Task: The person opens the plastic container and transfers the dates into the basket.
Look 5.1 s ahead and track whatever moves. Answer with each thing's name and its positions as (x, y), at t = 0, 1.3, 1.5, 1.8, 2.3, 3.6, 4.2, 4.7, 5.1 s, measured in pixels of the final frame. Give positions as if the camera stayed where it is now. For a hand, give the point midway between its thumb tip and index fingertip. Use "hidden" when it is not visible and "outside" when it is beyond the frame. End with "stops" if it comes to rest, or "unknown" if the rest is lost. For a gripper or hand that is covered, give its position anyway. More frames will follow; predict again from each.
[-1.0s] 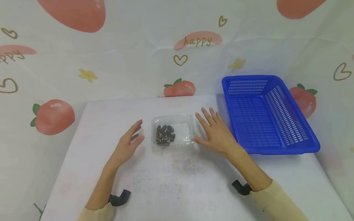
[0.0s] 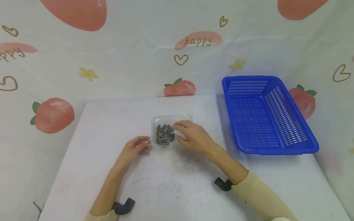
left hand: (146, 141) (151, 148) stops
right hand: (172, 133) (154, 143) (152, 144) (152, 146) (152, 147) (153, 143) (154, 140) (151, 132) (151, 129)

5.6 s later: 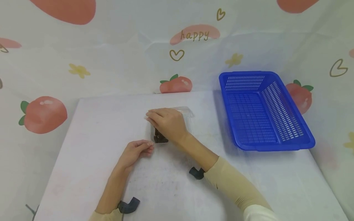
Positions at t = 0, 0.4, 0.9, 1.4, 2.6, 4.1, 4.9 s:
left hand: (150, 145) (150, 145) (149, 146) (149, 147) (148, 139) (149, 134) (150, 133)
right hand: (145, 116) (156, 110) (180, 95) (190, 95) (176, 117) (168, 126) (165, 120)

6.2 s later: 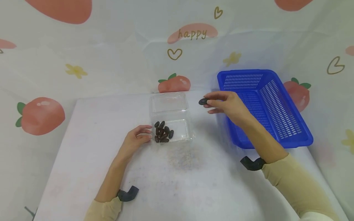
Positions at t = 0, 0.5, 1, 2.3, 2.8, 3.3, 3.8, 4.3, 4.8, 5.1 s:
dark brown date: (204, 101) (226, 91) (237, 84) (229, 97) stops
right hand: (205, 99) (228, 89) (239, 82) (230, 96) (232, 95) (233, 87) (226, 77) (209, 83) (189, 100) (181, 109)

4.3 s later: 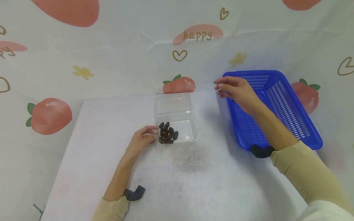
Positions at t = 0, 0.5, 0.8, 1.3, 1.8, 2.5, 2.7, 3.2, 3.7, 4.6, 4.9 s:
dark brown date: (175, 135) (175, 135) (175, 135) (175, 135) (175, 135) (175, 136) (173, 137) (173, 134) (175, 124) (201, 102) (215, 94)
right hand: (215, 84) (194, 101) (186, 110) (179, 122) (175, 129) (174, 137) (172, 139) (171, 137) (174, 124) (200, 101) (214, 94)

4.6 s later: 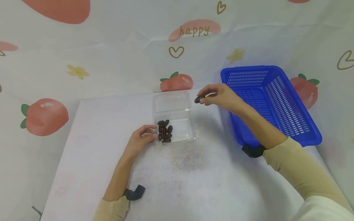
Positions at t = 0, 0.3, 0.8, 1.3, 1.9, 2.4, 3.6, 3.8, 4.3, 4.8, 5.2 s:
dark brown date: (199, 99) (213, 92) (229, 85) (237, 80) (245, 87) (244, 94) stops
right hand: (198, 99) (212, 91) (228, 83) (238, 79) (245, 86) (245, 93) (246, 82) (244, 78) (229, 77) (209, 88) (197, 99)

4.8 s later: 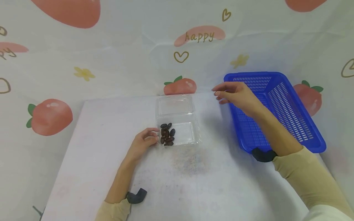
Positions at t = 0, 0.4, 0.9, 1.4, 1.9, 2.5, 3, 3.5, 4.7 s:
dark brown date: (173, 133) (173, 133) (173, 133) (173, 133) (173, 133) (172, 134) (172, 134) (175, 125) (226, 98)
right hand: (213, 92) (201, 103) (185, 117) (175, 125) (174, 129) (171, 135) (170, 134) (174, 126) (227, 96)

